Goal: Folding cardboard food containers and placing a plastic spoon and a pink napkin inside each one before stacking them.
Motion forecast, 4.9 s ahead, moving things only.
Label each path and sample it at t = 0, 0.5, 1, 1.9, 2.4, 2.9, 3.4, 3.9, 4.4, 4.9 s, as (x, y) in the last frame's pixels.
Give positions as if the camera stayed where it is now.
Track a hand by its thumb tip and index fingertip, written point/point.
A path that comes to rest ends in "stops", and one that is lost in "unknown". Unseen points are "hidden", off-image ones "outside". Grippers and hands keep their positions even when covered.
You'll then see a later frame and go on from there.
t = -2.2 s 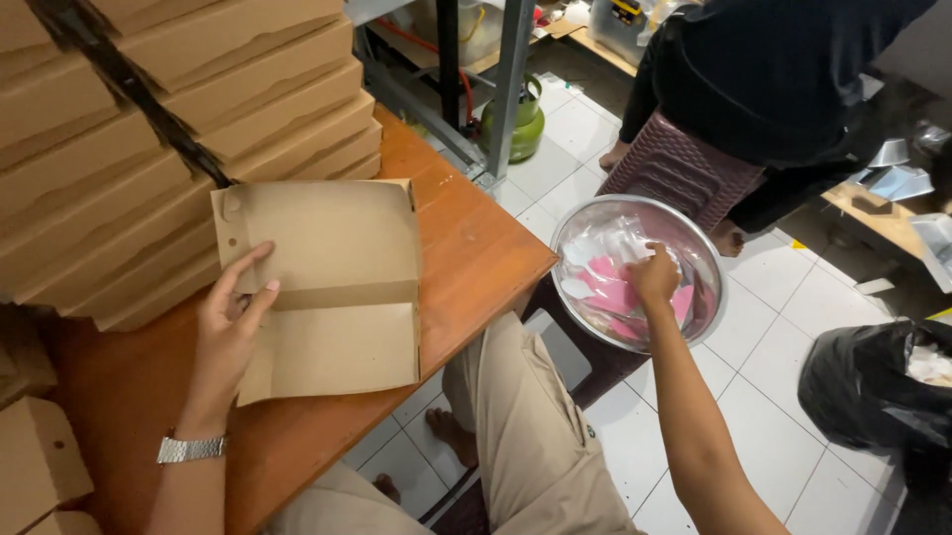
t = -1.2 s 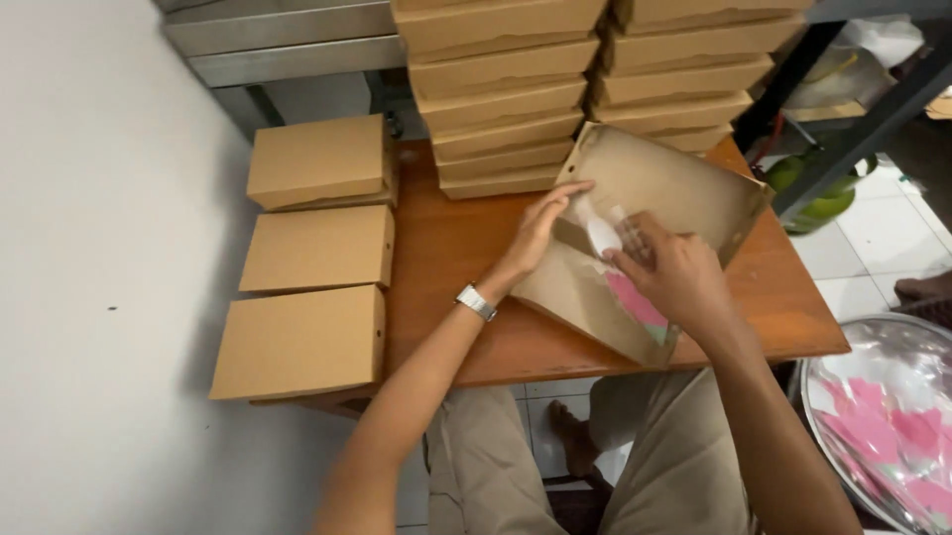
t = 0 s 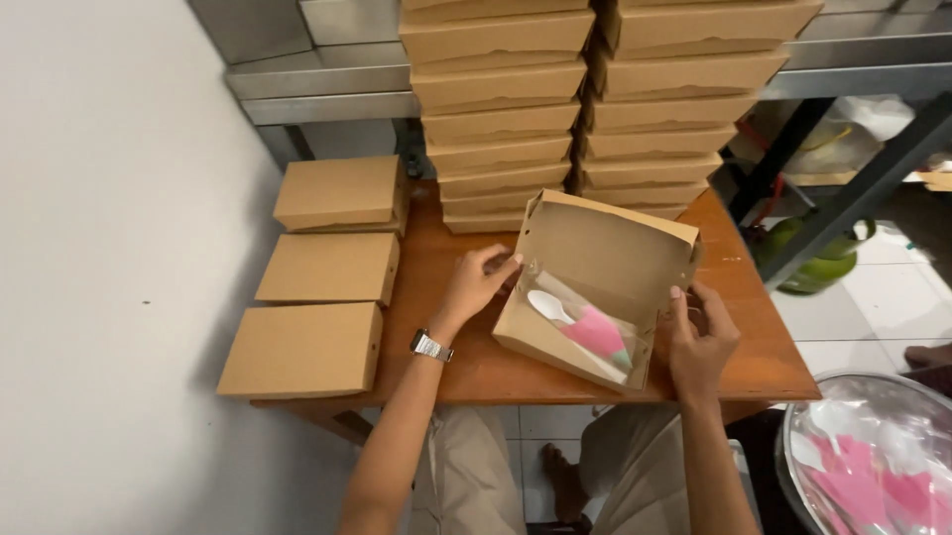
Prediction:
brown cardboard food box: (598, 293) (587, 298) (563, 320) (593, 350) (597, 345) (588, 343) (545, 330) (523, 280) (534, 282) (532, 283)
left hand: (522, 259)/(512, 251) (512, 264)/(507, 260) (487, 287)/(509, 261) (598, 370)/(588, 274) (586, 307)/(589, 230) (584, 294)/(591, 232) (545, 301)/(549, 276) (517, 293)/(515, 253) (524, 317)/(508, 246) (539, 320)/(509, 244)
right hand: (679, 289)/(683, 279) (665, 298)/(670, 284) (647, 316)/(632, 294) (626, 343)/(654, 283) (644, 299)/(636, 268) (624, 295)/(618, 278) (600, 294)/(563, 294) (552, 352)/(540, 330) (563, 355)/(555, 341) (522, 380)/(564, 277)

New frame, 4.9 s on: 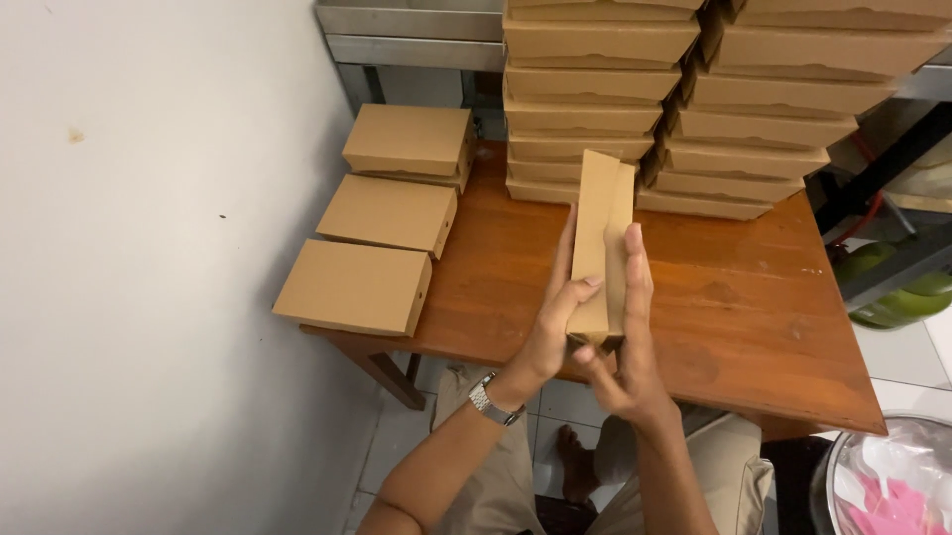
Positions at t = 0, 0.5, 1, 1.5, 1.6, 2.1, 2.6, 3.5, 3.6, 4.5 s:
brown cardboard food box: (601, 250) (611, 257) (609, 271) (602, 263) (599, 265) (600, 264) (597, 251) (645, 261) (646, 259) (657, 273)
left hand: (602, 289)/(581, 207) (628, 413)/(598, 233) (540, 321)/(553, 253) (553, 284)/(540, 227) (552, 286)/(540, 229) (551, 279)/(539, 225) (577, 268)/(509, 181) (605, 281)/(611, 246) (606, 278)/(613, 242) (645, 291)/(642, 278)
right hand: (574, 346)/(639, 248) (688, 373)/(608, 282) (682, 280)/(720, 232) (645, 292)/(700, 244) (638, 294)/(686, 247) (637, 295)/(686, 249) (649, 298)/(705, 264) (694, 331)/(693, 246) (694, 325)/(692, 246) (650, 298)/(709, 281)

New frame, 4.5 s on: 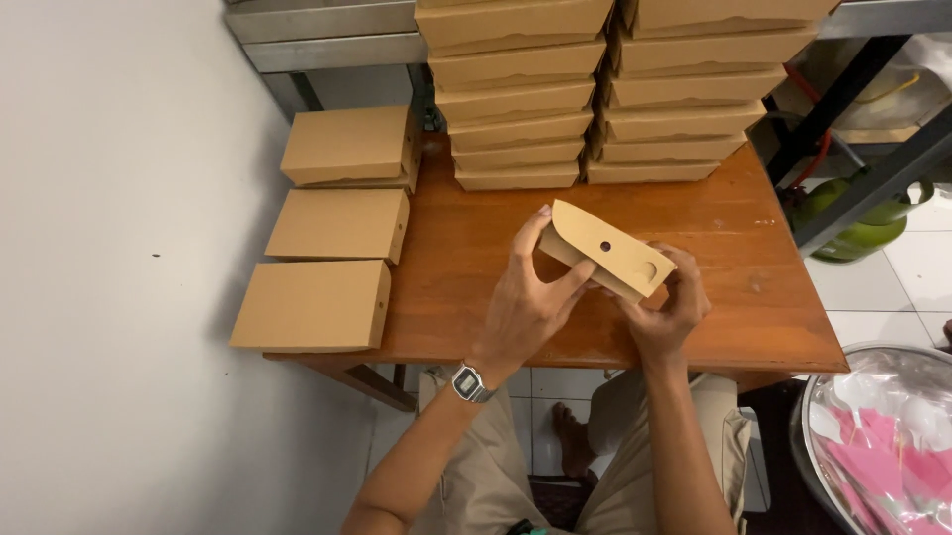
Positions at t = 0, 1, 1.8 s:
left hand: (594, 272)/(588, 260) (603, 297)/(561, 232) (581, 281)/(532, 236)

